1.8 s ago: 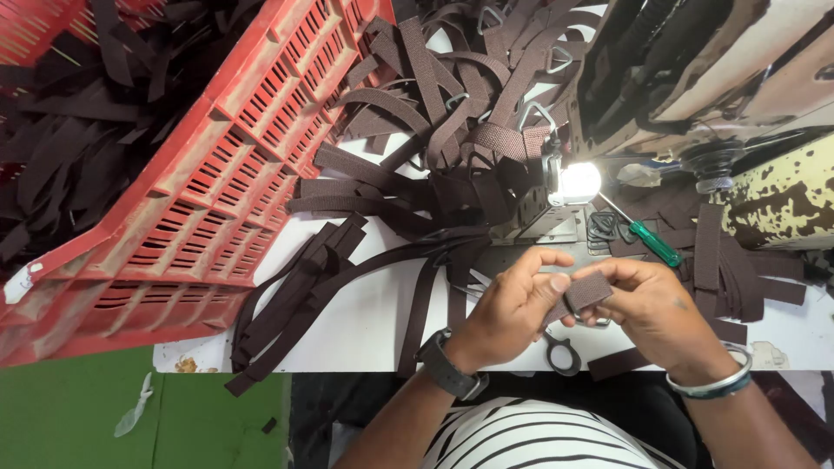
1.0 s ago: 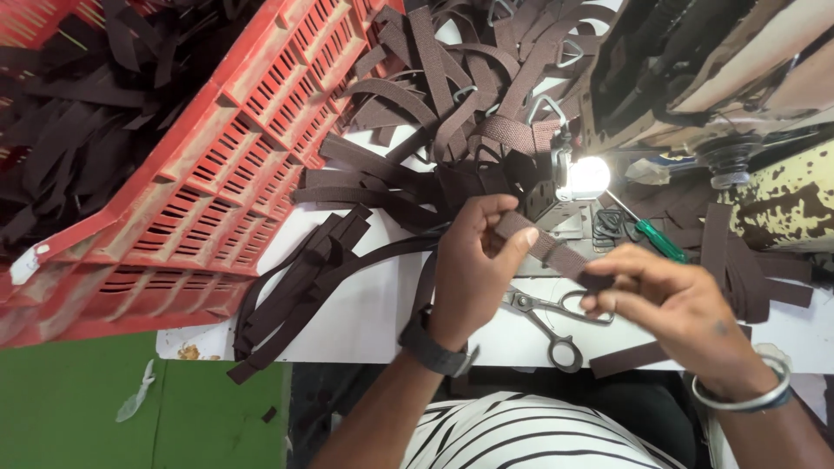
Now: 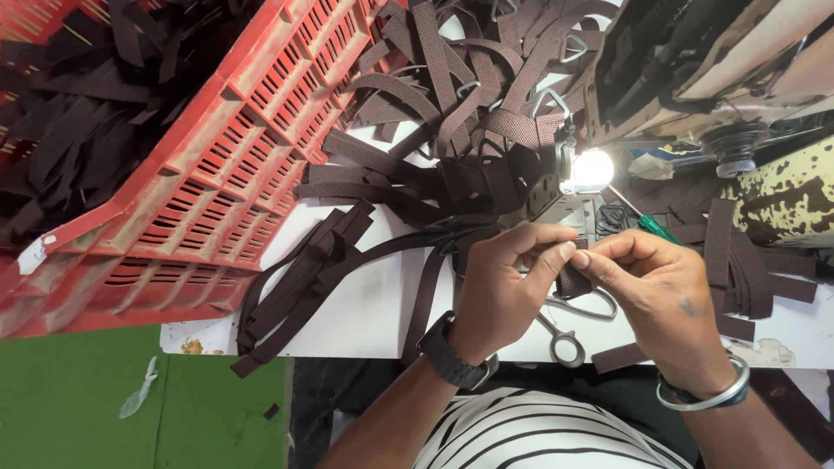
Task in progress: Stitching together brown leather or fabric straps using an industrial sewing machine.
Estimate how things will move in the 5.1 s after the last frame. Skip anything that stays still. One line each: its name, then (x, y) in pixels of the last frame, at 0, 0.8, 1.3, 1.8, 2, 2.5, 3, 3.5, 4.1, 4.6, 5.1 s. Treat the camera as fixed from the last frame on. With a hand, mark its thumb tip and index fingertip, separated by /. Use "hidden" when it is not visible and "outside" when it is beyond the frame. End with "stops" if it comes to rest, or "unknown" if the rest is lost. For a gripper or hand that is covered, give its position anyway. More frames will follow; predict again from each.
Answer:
short brown webbing strap: (575, 271) (563, 205) stops
metal triangle ring: (566, 278) (562, 254) (560, 238) (559, 224) (559, 224) (559, 224) (559, 224) (559, 224) (562, 231) stops
long brown webbing strap: hidden hidden hidden hidden hidden (329, 240) (350, 214) (479, 256) (691, 261) (640, 262) (628, 255)
left hand: (566, 254)/(574, 238) (549, 191)/(540, 174) (543, 181)/(537, 160) (368, 239)/(351, 224) (360, 257)/(337, 235) (337, 239)/(344, 224) (368, 214)/(354, 200) (497, 259)/(513, 236) (566, 232)/(550, 214) (556, 215)/(554, 227) (557, 210)/(553, 227)
right hand: (587, 264)/(589, 265) (573, 218)/(558, 228) (567, 204)/(557, 222) (628, 239)/(614, 252) (617, 251)/(604, 260) (600, 254)/(592, 266) (588, 256)/(578, 265) (573, 313)/(569, 247) (706, 221)/(689, 201) (608, 209)/(601, 202) (591, 199)/(588, 196)

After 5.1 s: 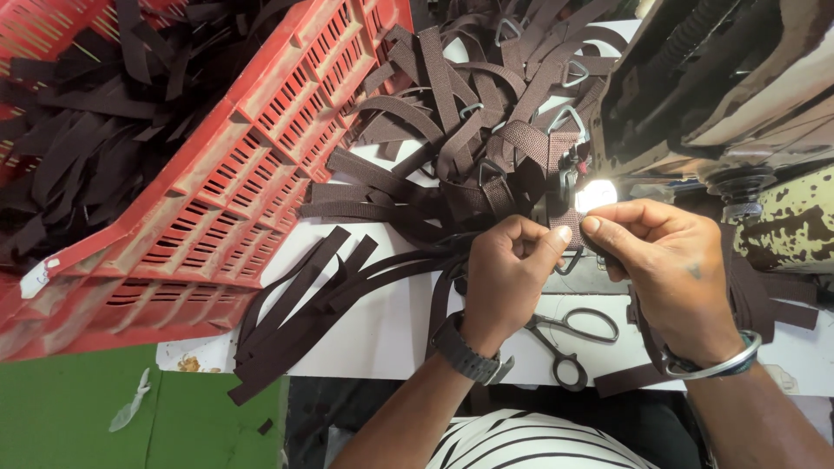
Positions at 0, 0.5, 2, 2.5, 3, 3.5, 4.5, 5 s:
short brown webbing strap: (564, 232) (565, 233) (563, 199) (564, 196) (565, 196) hidden hidden hidden
long brown webbing strap: (631, 284) (599, 242) (614, 208) (617, 207) (626, 212) (636, 181) (639, 179) (449, 145)
left hand: (561, 237)/(556, 254) (557, 235)/(564, 224) (552, 177)/(552, 164) (551, 172)/(557, 158) (546, 179)/(585, 166) (547, 214)/(551, 168) (539, 186)/(534, 148) (580, 287)/(547, 214)
right hand: (594, 227)/(591, 223) (572, 267)/(547, 283) (560, 216)/(543, 229) (560, 213)/(542, 227) (559, 212)/(543, 227) (596, 206)/(598, 193) (600, 193)/(605, 190) (575, 238)/(563, 241)

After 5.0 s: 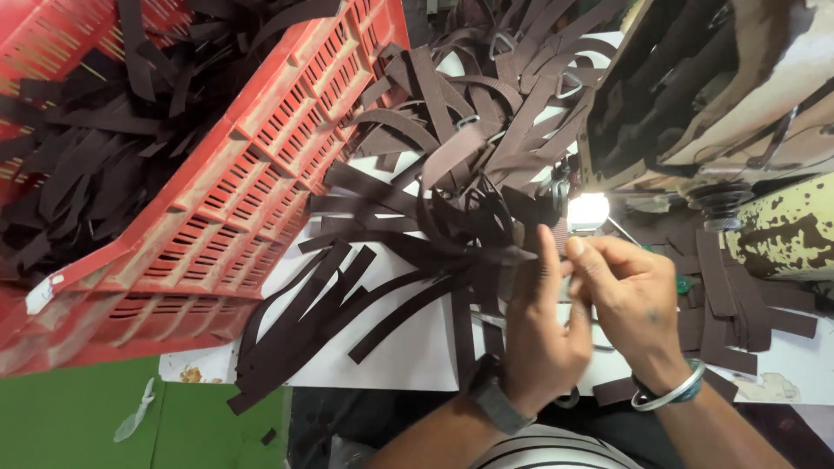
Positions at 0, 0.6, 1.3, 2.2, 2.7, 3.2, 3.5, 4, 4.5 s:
long brown webbing strap: (446, 163) (442, 181) (473, 154) (428, 156) stops
short brown webbing strap: hidden hidden hidden (564, 340) (490, 290) (554, 316) (572, 285) (579, 288) (598, 300)
metal triangle ring: hidden hidden hidden hidden hidden (625, 255) (626, 271) (605, 291) (591, 296)
left hand: (578, 300)/(543, 228) (586, 272)/(550, 210) (521, 174)/(516, 138) (552, 292)/(580, 308) (476, 248)/(481, 222) (561, 313)/(548, 319) (561, 289)/(570, 271) (574, 290)/(580, 275) (587, 297)/(575, 276)
right hand: (573, 250)/(561, 254) (570, 237)/(559, 248) (668, 247)/(671, 223) (581, 339)/(567, 313) (619, 271)/(621, 250) (639, 262)/(637, 252) (648, 276)/(633, 261) (632, 281)/(614, 264) (597, 296)/(581, 291)

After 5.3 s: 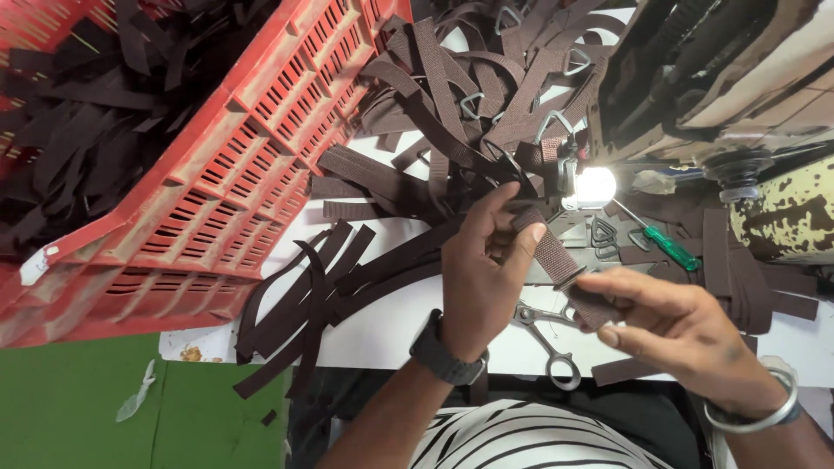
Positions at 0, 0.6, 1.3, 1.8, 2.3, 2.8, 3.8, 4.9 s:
short brown webbing strap: (560, 264) (577, 270) (562, 222) (561, 203) (559, 212) stops
metal triangle ring: (568, 279) (577, 298) hidden hidden (559, 235) (559, 235) (559, 235) (562, 243)
long brown webbing strap: hidden hidden hidden hidden (305, 284) (315, 261) (584, 277) (623, 277)
left hand: (537, 236)/(517, 189) (559, 249)/(566, 217) (546, 203)/(536, 173) (547, 186)/(537, 153) (357, 290)/(343, 279) (337, 276)/(312, 265) (545, 305)/(533, 282) (554, 220)/(552, 232)
right hand: (606, 344)/(582, 289) (596, 273)/(591, 271) (569, 232)/(558, 248) (566, 212)/(556, 233) (613, 223)/(598, 228) (613, 235)/(600, 246) (598, 277)/(577, 257) (599, 216)/(591, 206)

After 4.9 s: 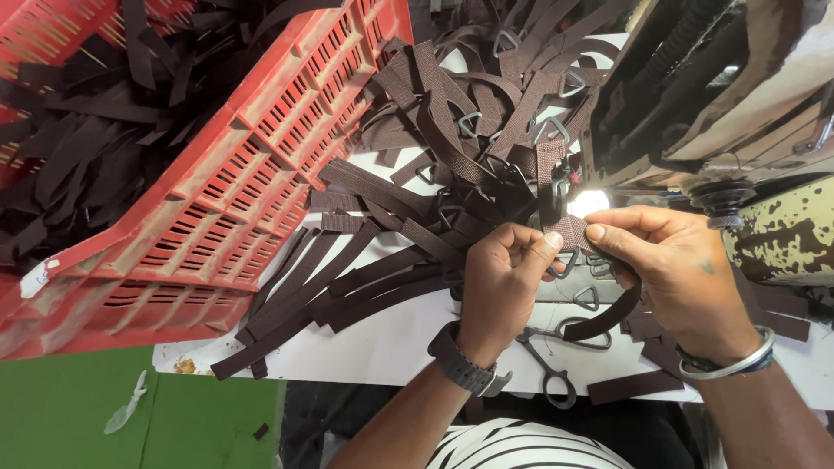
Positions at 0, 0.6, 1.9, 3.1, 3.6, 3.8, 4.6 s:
short brown webbing strap: (560, 234) (564, 233) (559, 210) hidden hidden hidden (528, 166)
metal triangle ring: (563, 263) (562, 262) hidden hidden hidden hidden (562, 146)
long brown webbing strap: (623, 300) (621, 300) (602, 217) (629, 191) (524, 195) (511, 213) (494, 235)
left hand: (555, 242)/(553, 254) (556, 235)/(547, 250) (548, 186)/(548, 173) (547, 210)/(549, 173) (548, 249)/(529, 200) (584, 299)/(551, 232) (495, 268)/(470, 230)
right hand: (599, 238)/(591, 227) (587, 234)/(580, 222) (556, 229)/(538, 243) (592, 210)/(599, 213) (591, 234)/(593, 245) (568, 257)/(554, 254) (675, 243)/(668, 230)

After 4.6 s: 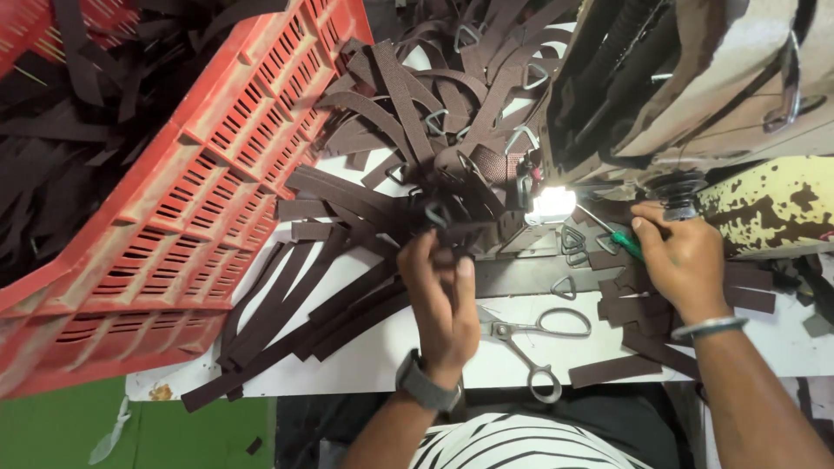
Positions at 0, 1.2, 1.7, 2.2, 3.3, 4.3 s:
long brown webbing strap: (463, 232) (441, 221) (441, 221) (441, 221) hidden hidden
short brown webbing strap: hidden (522, 268) (531, 277) (536, 281) (524, 274) (534, 256)
metal triangle ring: hidden (567, 240) (575, 242) (560, 268) (529, 290) (537, 295)
left hand: (466, 265)/(437, 229) (516, 280)/(520, 262) (518, 293)/(512, 272) (519, 293)/(537, 269) (513, 255)/(511, 221) (523, 246)/(517, 219)
right hand: (643, 226)/(636, 214) (571, 259)/(568, 233) (588, 255)/(587, 249) (576, 263)/(560, 253) (565, 330)/(547, 306) (548, 264)/(536, 277)

